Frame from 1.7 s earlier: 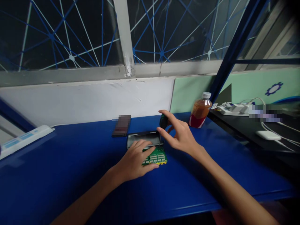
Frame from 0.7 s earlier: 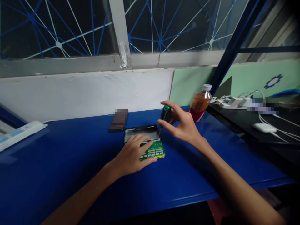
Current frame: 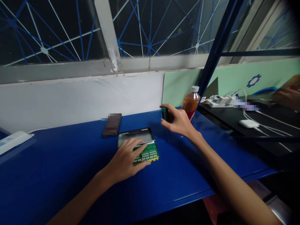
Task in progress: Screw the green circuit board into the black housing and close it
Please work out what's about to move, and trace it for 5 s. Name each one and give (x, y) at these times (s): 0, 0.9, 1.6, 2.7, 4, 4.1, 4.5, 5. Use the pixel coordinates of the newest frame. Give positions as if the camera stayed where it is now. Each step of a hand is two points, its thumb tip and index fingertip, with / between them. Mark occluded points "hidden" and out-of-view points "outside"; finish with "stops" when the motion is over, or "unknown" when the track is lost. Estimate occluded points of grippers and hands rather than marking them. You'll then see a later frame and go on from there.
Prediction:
green and black screwdriver: (165, 117) (167, 114) (159, 119) (147, 117) (121, 129) stops
green circuit board with yellow ports on black base: (145, 154) (146, 153) (147, 154) (139, 156) stops
left hand: (148, 162)/(150, 146) (146, 155)/(151, 148) (147, 153)/(148, 154) (136, 144)/(140, 142) (128, 144)/(130, 145) (128, 143)/(129, 146) (128, 144)/(130, 146) (128, 144)/(131, 144)
right hand: (164, 120)/(161, 108) (165, 117)/(163, 105) (155, 119)/(158, 106) (142, 121)/(147, 102) (118, 136)/(116, 116) (117, 137)/(116, 116) (122, 135)/(116, 113) (123, 136)/(117, 112)

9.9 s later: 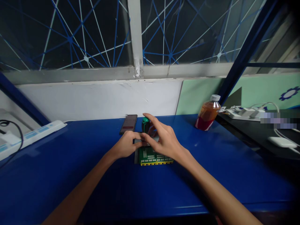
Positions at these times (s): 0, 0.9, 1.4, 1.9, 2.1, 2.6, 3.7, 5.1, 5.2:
green and black screwdriver: (145, 128) (143, 129) (144, 130) (144, 128) (152, 122) (181, 130) (179, 133) stops
left hand: (147, 143)/(150, 143) (144, 142)/(144, 147) (144, 142)/(142, 148) (145, 143)/(145, 146) (145, 142)/(147, 140) (137, 133)/(134, 139) (132, 147)/(135, 146) (136, 169)/(137, 161) (134, 167)/(137, 160)
right hand: (147, 135)/(144, 114) (142, 136)/(139, 117) (141, 137)/(141, 117) (142, 136)/(143, 116) (149, 127)/(153, 108) (177, 128)/(178, 121) (180, 127)/(184, 120) (169, 163)/(171, 152) (169, 163)/(172, 152)

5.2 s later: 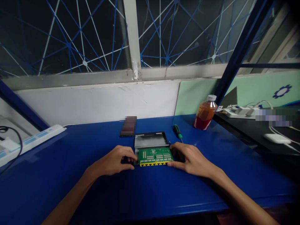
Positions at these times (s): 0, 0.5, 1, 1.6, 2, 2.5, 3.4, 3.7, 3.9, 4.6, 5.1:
green circuit board with yellow ports on black base: (155, 156) (153, 149) (153, 147) (153, 146) (152, 146) (152, 145) stops
left hand: (135, 168)/(138, 162) (136, 151)/(137, 152) (136, 149)/(135, 152) (138, 151)/(136, 156) (138, 150)/(134, 157) (141, 155)/(134, 157) (140, 154)/(133, 156) (139, 152)/(134, 155) (137, 151)/(135, 154) (136, 153)/(133, 154) (136, 150)/(134, 138)
right hand: (170, 163)/(172, 153) (170, 146)/(175, 155) (168, 149)/(174, 154) (168, 145)/(175, 155) (163, 154)/(172, 153) (164, 152)/(172, 151) (163, 151)/(171, 149) (164, 151)/(170, 148) (164, 151)/(170, 148) (164, 152)/(169, 147) (164, 149)/(169, 140)

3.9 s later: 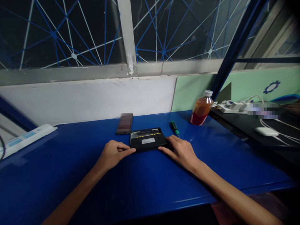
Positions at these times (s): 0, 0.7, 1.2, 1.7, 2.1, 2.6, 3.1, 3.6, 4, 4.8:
left hand: (134, 149)/(131, 152) (133, 151)/(129, 152) (132, 147)/(130, 136) (146, 152)/(146, 135) (144, 153)/(144, 136) (144, 159)/(143, 138) (137, 161)/(136, 141) (136, 160)/(134, 142) (135, 159)/(134, 142) (135, 157)/(134, 141)
right hand: (161, 147)/(167, 144) (161, 148)/(166, 144) (161, 146)/(166, 136) (165, 127)/(164, 128) (167, 127)/(167, 127) (164, 144)/(164, 133) (162, 154)/(160, 135) (161, 153)/(159, 135) (161, 150)/(158, 133) (160, 150)/(158, 134)

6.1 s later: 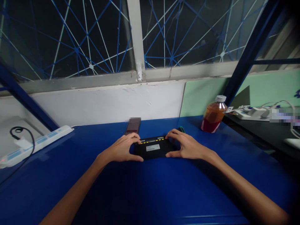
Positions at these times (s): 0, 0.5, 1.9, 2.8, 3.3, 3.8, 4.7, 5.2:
left hand: (143, 161)/(142, 146) (142, 160)/(145, 146) (136, 159)/(139, 144) (137, 160)/(140, 144) (138, 160)/(142, 144) (137, 160)/(141, 143) (138, 158)/(142, 141) (134, 162)/(139, 143)
right hand: (168, 156)/(165, 139) (167, 157)/(165, 140) (168, 164)/(166, 141) (168, 162)/(165, 141) (168, 161)/(164, 141) (168, 161)/(165, 142) (168, 160)/(165, 140) (168, 158)/(165, 142)

